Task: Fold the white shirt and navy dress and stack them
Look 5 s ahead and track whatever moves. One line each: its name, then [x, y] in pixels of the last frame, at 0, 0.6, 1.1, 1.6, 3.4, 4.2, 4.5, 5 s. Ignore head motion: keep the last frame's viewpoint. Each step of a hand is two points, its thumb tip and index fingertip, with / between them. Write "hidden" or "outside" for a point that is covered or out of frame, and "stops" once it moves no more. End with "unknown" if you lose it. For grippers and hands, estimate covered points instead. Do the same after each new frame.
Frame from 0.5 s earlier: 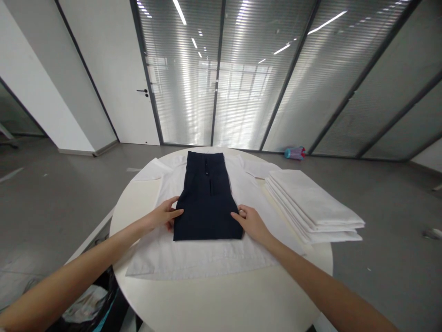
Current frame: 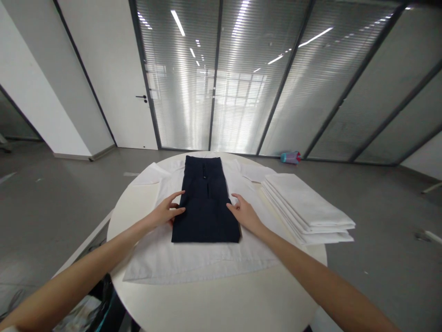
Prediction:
left hand: [187, 210]/[183, 193] [184, 206]/[180, 188] [179, 238]/[185, 223] [184, 230]/[182, 217] [192, 155]/[189, 155] [191, 157]/[187, 154] [189, 162]/[190, 165] [190, 174]/[190, 168]
right hand: [228, 205]/[229, 196] [227, 201]/[227, 192] [234, 232]/[231, 217] [234, 231]/[229, 222] [221, 209]/[218, 202] [230, 153]/[218, 159] [227, 157]/[223, 164] [222, 174]/[221, 172]

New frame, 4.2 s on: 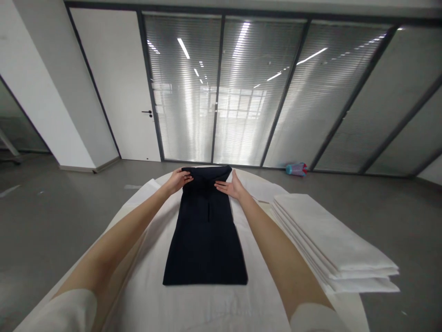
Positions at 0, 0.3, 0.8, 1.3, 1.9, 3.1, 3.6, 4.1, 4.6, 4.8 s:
left hand: [191, 174]/[187, 171] [189, 180]/[190, 183] [189, 194]/[189, 186] [189, 200]/[190, 191] [190, 209]/[187, 188] [199, 201]/[199, 192] [200, 201]/[200, 192] [200, 201]/[200, 193] [185, 185]/[184, 187] [185, 191]/[183, 189]
right hand: [233, 170]/[220, 175] [231, 174]/[226, 181] [224, 193]/[224, 190] [223, 200]/[222, 198] [219, 207]/[223, 202] [208, 197]/[213, 190] [210, 197]/[214, 190] [210, 197]/[213, 190] [225, 190]/[225, 190] [224, 193]/[226, 196]

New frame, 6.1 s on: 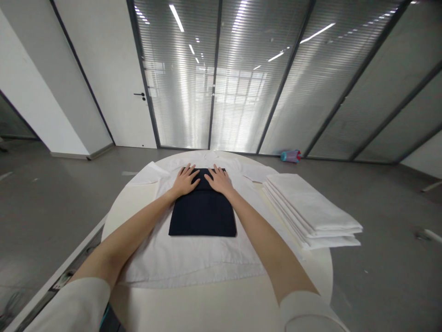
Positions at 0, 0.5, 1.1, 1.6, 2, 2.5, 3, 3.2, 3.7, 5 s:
left hand: [200, 179]/[200, 170] [200, 180]/[196, 171] [198, 181]/[198, 175] [186, 239]/[195, 217] [197, 212]/[203, 199] [188, 223]/[192, 206] [187, 237]/[195, 232] [187, 230]/[194, 231] [179, 227]/[190, 218] [171, 215]/[184, 209]
right hand: [205, 175]/[209, 168] [206, 178]/[213, 171] [215, 176]/[218, 170] unknown

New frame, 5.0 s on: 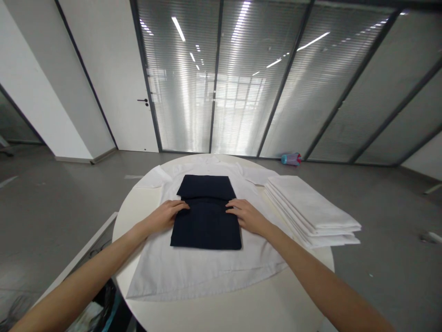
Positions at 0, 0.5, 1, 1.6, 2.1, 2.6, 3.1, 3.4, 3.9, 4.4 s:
navy dress: [207, 210] [206, 185] [205, 187] [207, 188] [206, 170] [211, 188] stops
left hand: [178, 215]/[189, 210] [191, 181]/[185, 191] [195, 173]/[196, 166] [192, 177]/[190, 175] [189, 160]/[187, 152] [203, 179]/[205, 179] [209, 186]/[208, 177] [195, 180]/[185, 182] [209, 188]/[211, 184] [213, 194]/[216, 188]
right hand: [237, 216]/[224, 214] [226, 186]/[227, 190] [215, 177]/[213, 171] [222, 179]/[223, 176] [227, 162]/[224, 157] [226, 186]/[226, 188] [216, 185]/[219, 178] [228, 181]/[235, 185] [230, 182]/[233, 180] [229, 180]/[229, 178]

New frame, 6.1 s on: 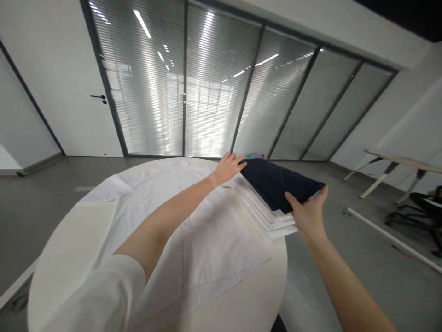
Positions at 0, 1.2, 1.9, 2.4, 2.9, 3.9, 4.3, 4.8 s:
navy dress: [280, 184] [264, 200] stops
white button-up shirt: [185, 224] [185, 224] [185, 224] [185, 224] [168, 230] [170, 216] stops
left hand: [240, 165]/[244, 165] [264, 203]/[266, 190] [223, 198]/[226, 188] [105, 190]/[101, 186] [105, 184]/[97, 186] [155, 185]/[154, 178] [158, 250]/[164, 241] [157, 283]/[156, 284]
right hand: [284, 190]/[318, 177] [258, 186]/[259, 181] [253, 187]/[257, 177] [188, 193]/[191, 184] [192, 188]/[197, 182] [192, 179]/[197, 173] [175, 242]/[181, 231] [177, 270]/[183, 266]

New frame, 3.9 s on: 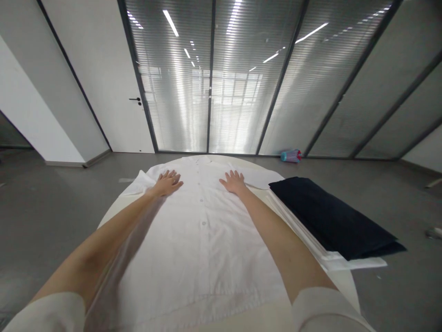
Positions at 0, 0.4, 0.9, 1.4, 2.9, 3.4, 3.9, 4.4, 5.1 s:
white button-up shirt: [202, 227] [202, 227] [199, 230] [198, 231] [194, 235] stops
left hand: [183, 184]/[181, 177] [187, 262]/[193, 251] [186, 301]/[185, 301] outside [156, 207]/[157, 198] [171, 190]/[164, 181] [174, 197]/[170, 186] [224, 245]/[225, 219] [218, 287]/[228, 247]
right hand: [220, 180]/[225, 173] [204, 254]/[211, 242] [208, 291]/[215, 287] [208, 287]/[213, 286] [210, 227]/[207, 220] [218, 190]/[223, 182] [216, 191]/[222, 183] [216, 192]/[222, 184] [221, 191]/[224, 184]

